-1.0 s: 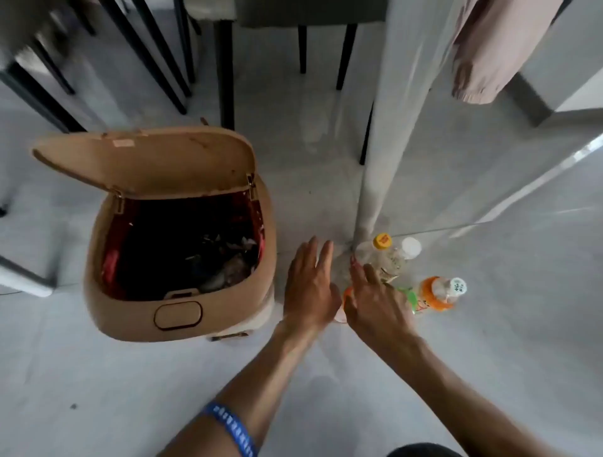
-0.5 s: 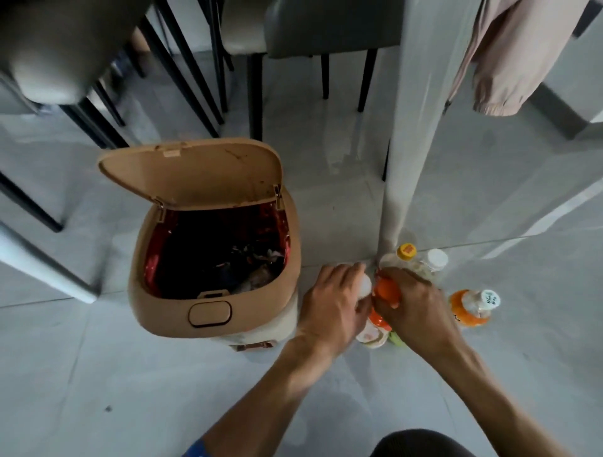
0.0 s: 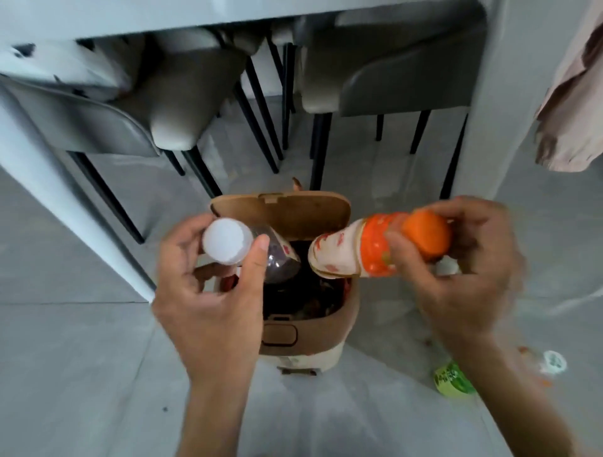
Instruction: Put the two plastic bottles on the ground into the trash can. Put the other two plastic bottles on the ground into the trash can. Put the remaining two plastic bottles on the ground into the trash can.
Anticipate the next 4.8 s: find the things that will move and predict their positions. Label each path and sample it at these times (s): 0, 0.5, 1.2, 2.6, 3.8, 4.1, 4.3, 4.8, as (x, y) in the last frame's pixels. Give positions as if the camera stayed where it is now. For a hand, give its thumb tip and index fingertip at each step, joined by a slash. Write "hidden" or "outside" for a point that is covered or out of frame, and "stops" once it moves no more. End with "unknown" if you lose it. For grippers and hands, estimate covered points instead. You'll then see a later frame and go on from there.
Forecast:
clear bottle with white cap and dark label: (259, 253) (270, 260) stops
orange-capped bottle with red and white label: (372, 245) (311, 270) (320, 303) stops
yellow-capped clear bottle: (450, 307) (450, 307) hidden (275, 289) (251, 284) (251, 284) (251, 284) (255, 288)
green plastic bottle: (454, 380) (454, 380) (479, 379) (298, 253) (310, 264) stops
clear bottle with white cap: (477, 322) (477, 322) (477, 322) (477, 322) (492, 317) (477, 324) (471, 271) (263, 291)
orange-labelled bottle with printed white cap: (539, 366) (539, 366) (539, 366) (539, 366) (515, 373) (484, 352) (511, 262) (329, 278)
left hand: (269, 234)/(214, 215) (267, 265)/(272, 254) (462, 319)/(467, 287) (284, 284)/(280, 265) (486, 328)/(496, 300) (474, 335)/(477, 307) (495, 303)/(480, 252) (258, 276)/(251, 261)
right hand: (396, 234)/(431, 207) (320, 257)/(313, 256) (478, 380)/(489, 354) (306, 251)/(312, 231) (532, 361)/(539, 334) (497, 326)/(506, 307) (502, 243)/(525, 223) (332, 240)/(347, 223)

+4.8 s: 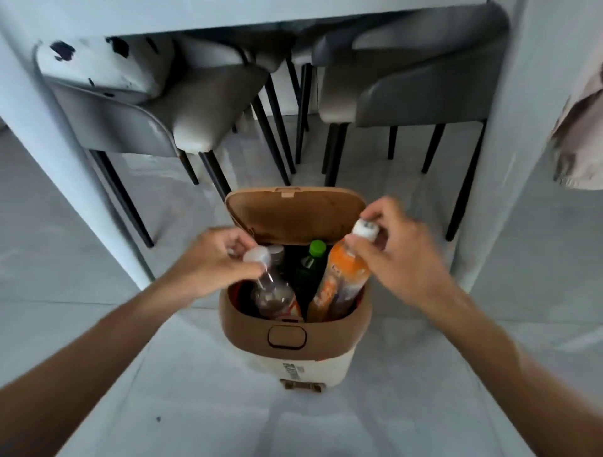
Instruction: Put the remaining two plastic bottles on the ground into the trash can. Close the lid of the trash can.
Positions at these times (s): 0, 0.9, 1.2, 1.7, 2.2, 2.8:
yellow-capped clear bottle: (261, 291) (270, 299) (313, 292) (302, 301) (306, 283) (298, 284)
clear bottle with white cap: (271, 290) (261, 315) stops
orange-labelled bottle with printed white cap: (342, 275) (332, 261) (341, 239) (280, 280) (274, 291) (260, 284)
left hand: (267, 273)/(262, 257) (252, 294)/(266, 287) (300, 288)/(307, 268) (277, 265)/(273, 248) (278, 271)/(287, 257) (217, 224)/(228, 214)
right hand: (346, 238)/(363, 220) (354, 231)/(369, 215) (355, 219)/(376, 204) (285, 261)/(283, 246) (308, 260)/(305, 243) (357, 218)/(350, 212)

